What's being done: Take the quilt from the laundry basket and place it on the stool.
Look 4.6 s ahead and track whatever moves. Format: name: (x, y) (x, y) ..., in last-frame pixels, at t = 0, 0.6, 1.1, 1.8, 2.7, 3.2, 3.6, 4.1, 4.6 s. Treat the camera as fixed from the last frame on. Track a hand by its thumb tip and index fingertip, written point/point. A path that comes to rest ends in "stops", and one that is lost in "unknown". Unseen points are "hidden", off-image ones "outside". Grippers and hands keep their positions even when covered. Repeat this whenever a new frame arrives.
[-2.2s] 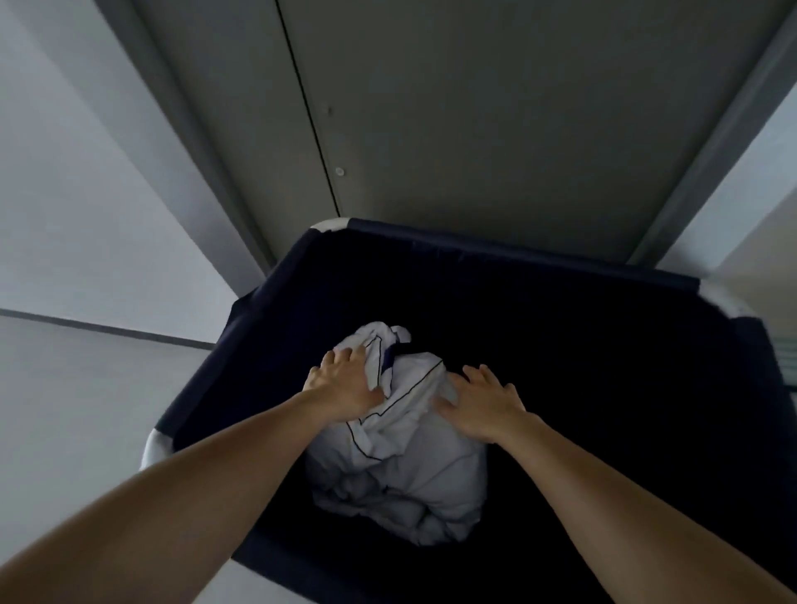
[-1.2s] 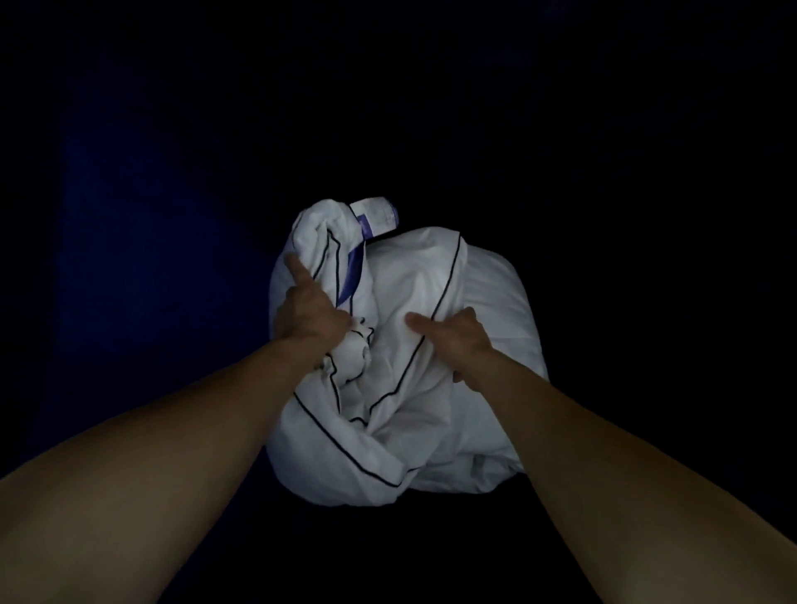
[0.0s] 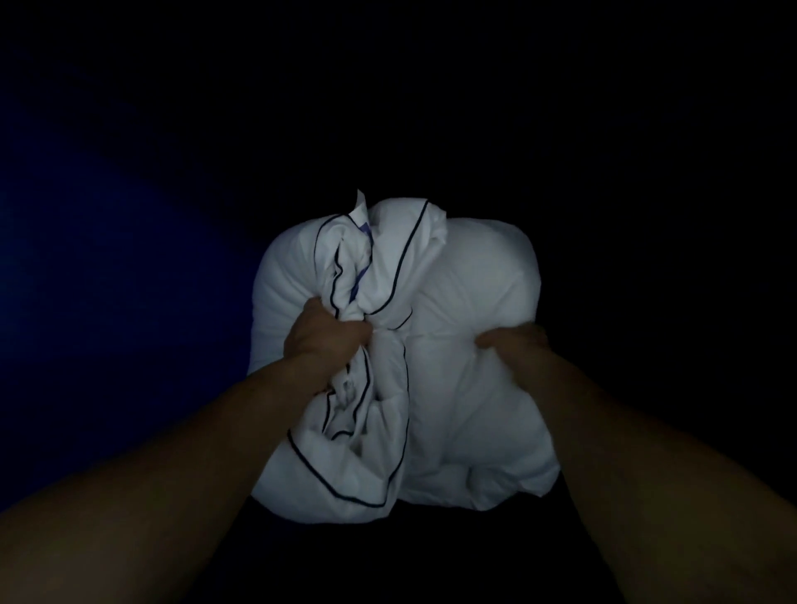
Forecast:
white quilt with dark piping: (401, 361) (527, 414) hidden hidden hidden hidden hidden hidden hidden
right hand: (469, 340)/(509, 334) outside unknown

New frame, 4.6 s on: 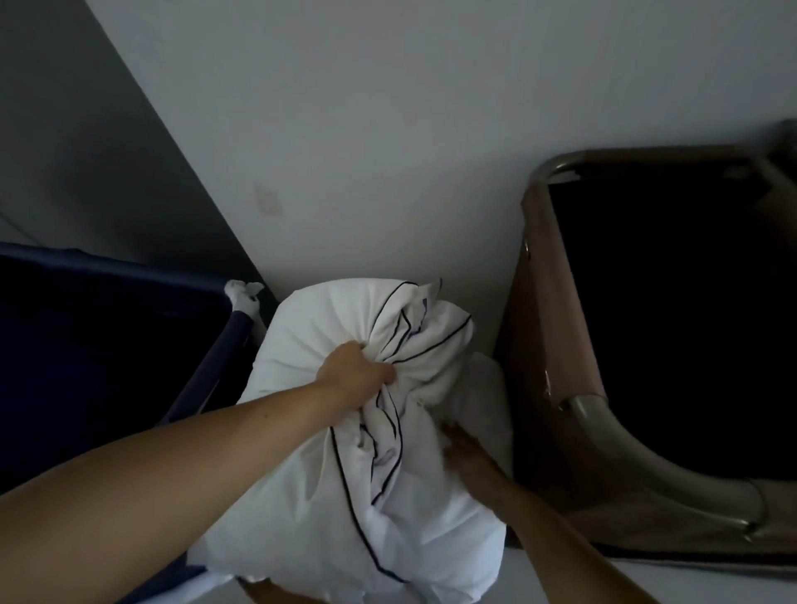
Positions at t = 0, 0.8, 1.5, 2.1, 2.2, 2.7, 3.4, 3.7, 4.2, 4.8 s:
white quilt with dark piping: (361, 448) (326, 434) (345, 453) (371, 443) (368, 446) (333, 440) (305, 467) (336, 452) (351, 452) (345, 455)
left hand: (393, 372)/(371, 355) (353, 469)/(417, 450) (399, 414)/(407, 346) (318, 364)/(312, 363) (323, 366)/(317, 369) (275, 363)/(283, 372) (342, 412)/(341, 355) (383, 436)/(377, 388) (406, 439)/(402, 396) (370, 461)/(356, 391)
right hand: (451, 444)/(449, 425) (369, 371)/(425, 336) (406, 414)/(463, 400) (433, 426)/(514, 464) (431, 427)/(504, 460) (389, 422)/(455, 425) (352, 409)/(391, 369) (390, 431)/(424, 397) (412, 437)/(442, 410) (384, 372)/(405, 343)

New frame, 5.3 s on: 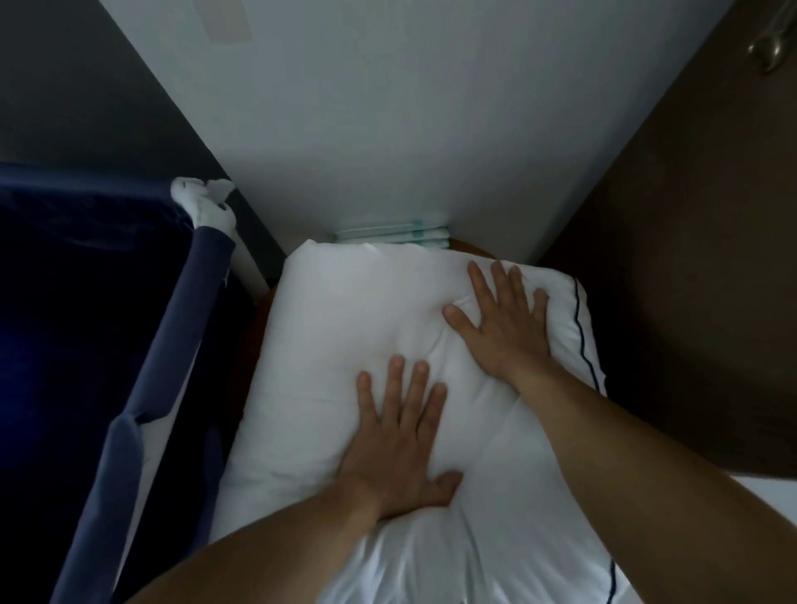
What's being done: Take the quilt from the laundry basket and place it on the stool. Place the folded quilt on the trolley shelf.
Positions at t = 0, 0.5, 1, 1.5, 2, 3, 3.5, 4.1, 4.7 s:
white quilt with dark piping: (417, 423) (423, 450) (409, 440) (406, 464) outside hidden outside outside outside
left hand: (452, 476)/(424, 388) (410, 421)/(392, 348) (294, 363)/(293, 365) (295, 393)/(292, 357) outside unknown
right hand: (449, 306)/(473, 264) (510, 384)/(580, 341) (514, 372)/(574, 383) (519, 402)/(554, 376) outside unknown

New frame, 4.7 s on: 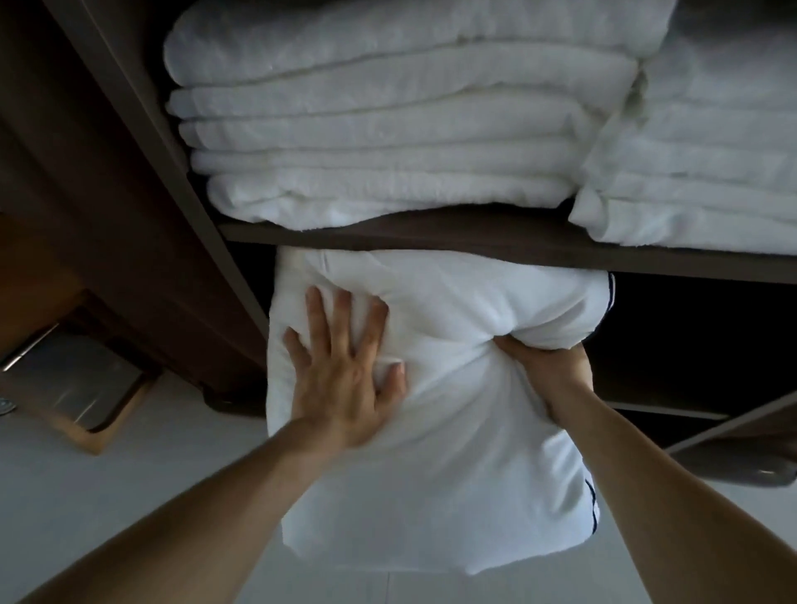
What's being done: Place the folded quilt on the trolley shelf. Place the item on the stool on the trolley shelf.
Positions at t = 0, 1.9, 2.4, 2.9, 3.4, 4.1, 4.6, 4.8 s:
white quilt with dark piping: (436, 399) (430, 338) (416, 341) (398, 308) (398, 325) (400, 293) (394, 313) (394, 313)
left hand: (400, 362)/(375, 297) (337, 333)/(321, 292) (387, 378)/(405, 298) (342, 300)/(379, 271) (377, 384)/(387, 314) (378, 338)/(388, 280) (357, 379)/(356, 304) (252, 379)/(225, 253)
right hand: (497, 329)/(541, 326) (547, 284)/(548, 285) (484, 375)/(531, 287) (459, 317)/(499, 244) (440, 392)/(461, 304) (445, 350)/(460, 285) (375, 390)/(404, 309) (272, 416)/(319, 303)

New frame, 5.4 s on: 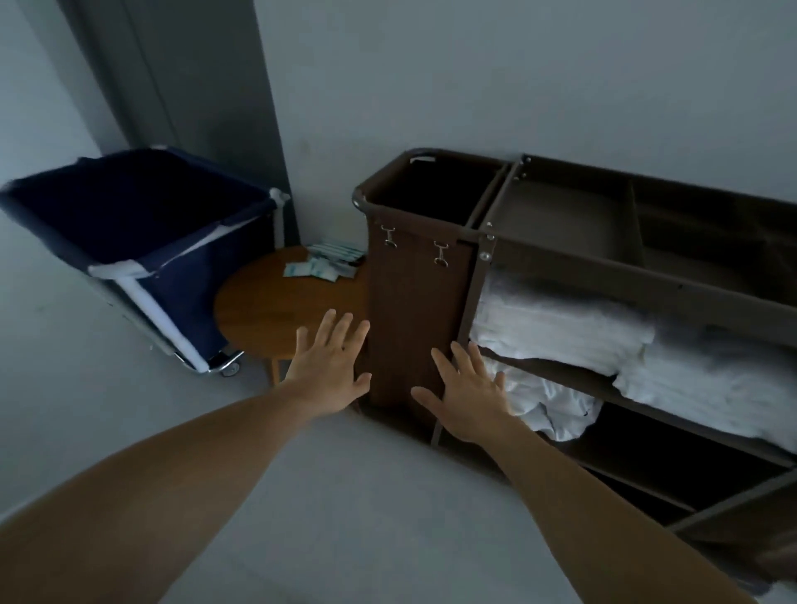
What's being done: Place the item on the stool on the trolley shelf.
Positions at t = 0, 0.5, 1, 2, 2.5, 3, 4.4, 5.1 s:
translucent toothbrush kit packet: (341, 266) (341, 266) (341, 266) (339, 263) (322, 280) (302, 275) (293, 245) (284, 168)
translucent toothbrush kit packet: hidden hidden hidden (312, 237) (312, 237) (324, 247) (313, 240) (297, 161)
left hand: (371, 369)/(362, 316) (273, 335)/(261, 292) (223, 264)/(217, 233) (295, 256)/(294, 249) (308, 265)/(305, 270) (304, 258)/(304, 268) (294, 237)/(296, 241) (270, 171)/(278, 171)
right hand: (416, 384)/(435, 346) (312, 329)/(334, 304) (256, 268)/(281, 262) (325, 258)/(334, 261) (330, 277)/(335, 277) (327, 262)/(332, 260) (313, 256)/(317, 252) (291, 174)/(292, 171)

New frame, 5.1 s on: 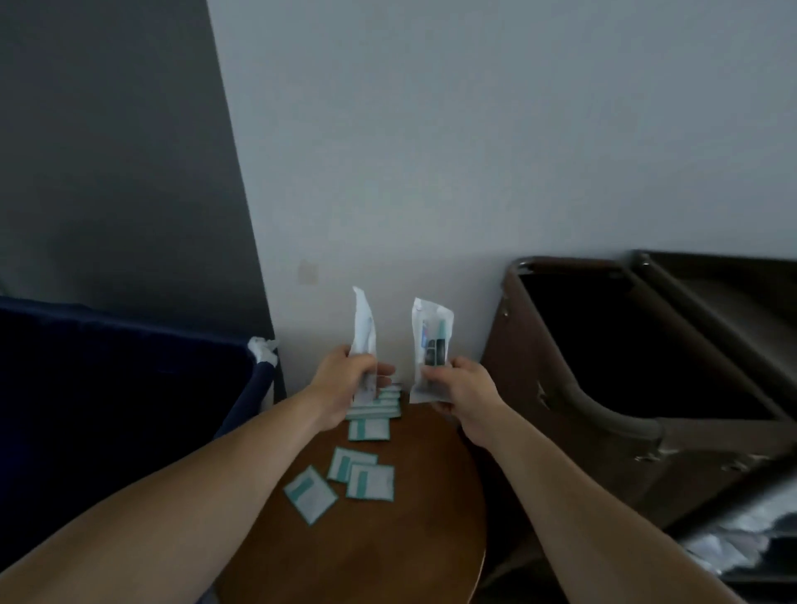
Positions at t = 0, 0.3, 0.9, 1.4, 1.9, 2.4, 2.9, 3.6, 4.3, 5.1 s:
translucent toothbrush kit packet: (364, 346) (545, 346) outside outside outside outside outside outside outside outside
translucent toothbrush kit packet: (431, 350) (592, 345) outside outside outside (779, 301) (775, 307) outside stops
left hand: (374, 374)/(381, 367) (501, 312)/(526, 352) outside outside outside (788, 273)/(781, 276) outside/(793, 265) outside outside (752, 334)/(700, 300)
right hand: (421, 373)/(426, 370) (574, 366)/(580, 361) outside outside outside (778, 301)/(788, 304) (783, 303)/(781, 309) outside outside (762, 298)/(711, 272)

